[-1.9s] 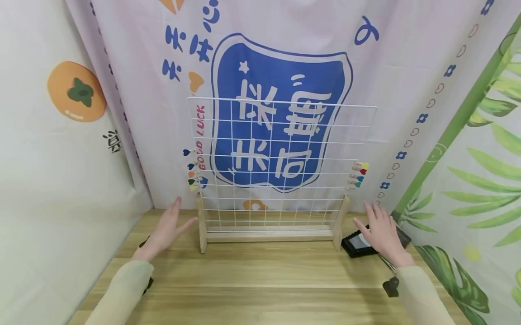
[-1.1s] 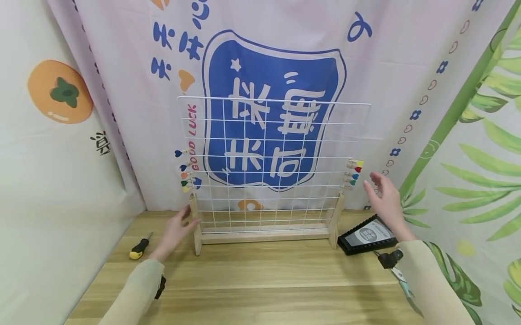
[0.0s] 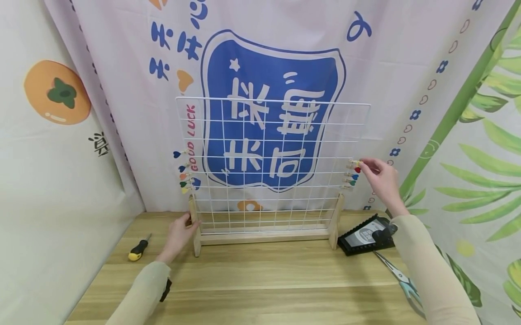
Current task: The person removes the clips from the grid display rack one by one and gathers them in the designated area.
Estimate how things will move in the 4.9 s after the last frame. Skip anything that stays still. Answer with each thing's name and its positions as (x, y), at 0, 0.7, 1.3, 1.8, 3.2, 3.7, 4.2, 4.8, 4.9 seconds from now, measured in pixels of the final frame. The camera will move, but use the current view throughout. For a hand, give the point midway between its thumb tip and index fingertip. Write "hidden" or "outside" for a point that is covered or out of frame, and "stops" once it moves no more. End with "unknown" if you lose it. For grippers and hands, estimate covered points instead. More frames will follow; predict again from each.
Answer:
yellow heart clip: (357, 162) (357, 163) (358, 164) (363, 163) (328, 235) (312, 252) (306, 257) stops
right hand: (353, 162) (353, 163) (355, 163) (360, 162) (326, 235) (307, 250) (303, 255) (306, 250) (309, 244)

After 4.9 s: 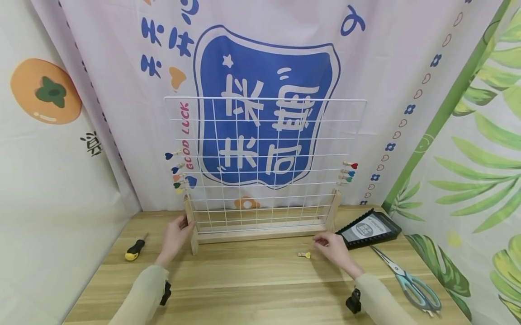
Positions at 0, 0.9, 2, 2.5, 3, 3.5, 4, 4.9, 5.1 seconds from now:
red heart clip: (351, 165) (351, 165) (355, 164) (349, 192) (327, 234) (320, 254) stops
right hand: (306, 241) (353, 168) (353, 165) (346, 193) (324, 234) (316, 251) (315, 253) (341, 192) (347, 180)

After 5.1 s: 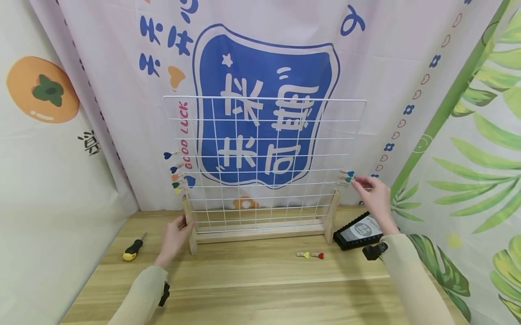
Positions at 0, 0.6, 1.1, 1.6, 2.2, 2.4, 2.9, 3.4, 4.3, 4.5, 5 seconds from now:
bright blue heart clip: (348, 172) (347, 173) (349, 173) (338, 206) (311, 254) (306, 262) stops
right hand: (346, 180) (344, 173) (349, 174) (335, 208) (307, 253) (303, 259) (300, 263) (312, 240) (341, 179) stops

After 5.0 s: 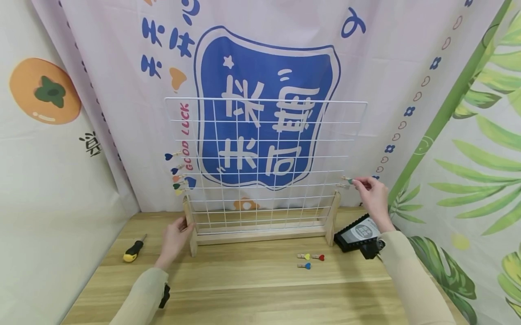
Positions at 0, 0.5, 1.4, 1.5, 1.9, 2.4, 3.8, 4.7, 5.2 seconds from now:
teal heart clip: (348, 181) (349, 197) (320, 263) stops
white heart clip: (342, 185) (342, 185) (342, 185) (342, 185) (342, 185) (342, 185) (344, 186) (328, 242) (310, 271)
right hand: (346, 180) (347, 199) (317, 260) (317, 261) (317, 263) (328, 227) (343, 188) (325, 243) (307, 269)

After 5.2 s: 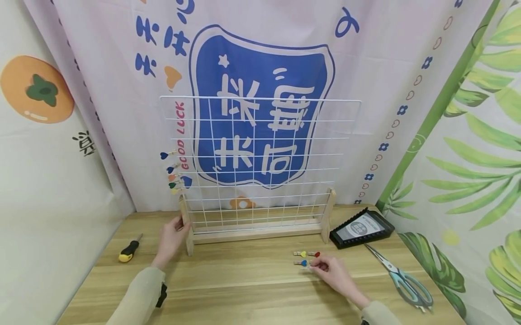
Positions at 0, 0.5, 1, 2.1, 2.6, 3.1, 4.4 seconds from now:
left hand: (182, 219) (182, 219) (182, 219) (182, 220) (182, 219) (182, 219) (153, 154)
right hand: (303, 266) (298, 271) (298, 270) (329, 198) (323, 193) stops

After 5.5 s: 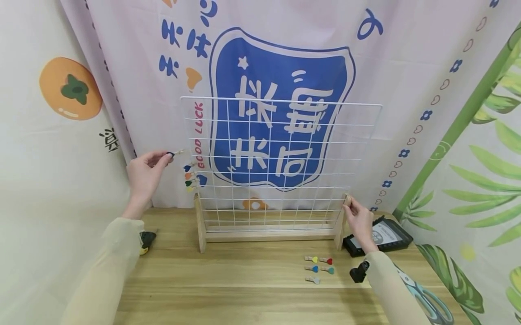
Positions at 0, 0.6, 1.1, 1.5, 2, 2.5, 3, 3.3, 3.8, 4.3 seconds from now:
navy heart clip: (175, 153) (176, 198) (210, 236) (225, 251) (226, 256) stops
left hand: (164, 154) (167, 198) (200, 235) (214, 250) (217, 254) (216, 258) (196, 228) (173, 194) (180, 168) (178, 168)

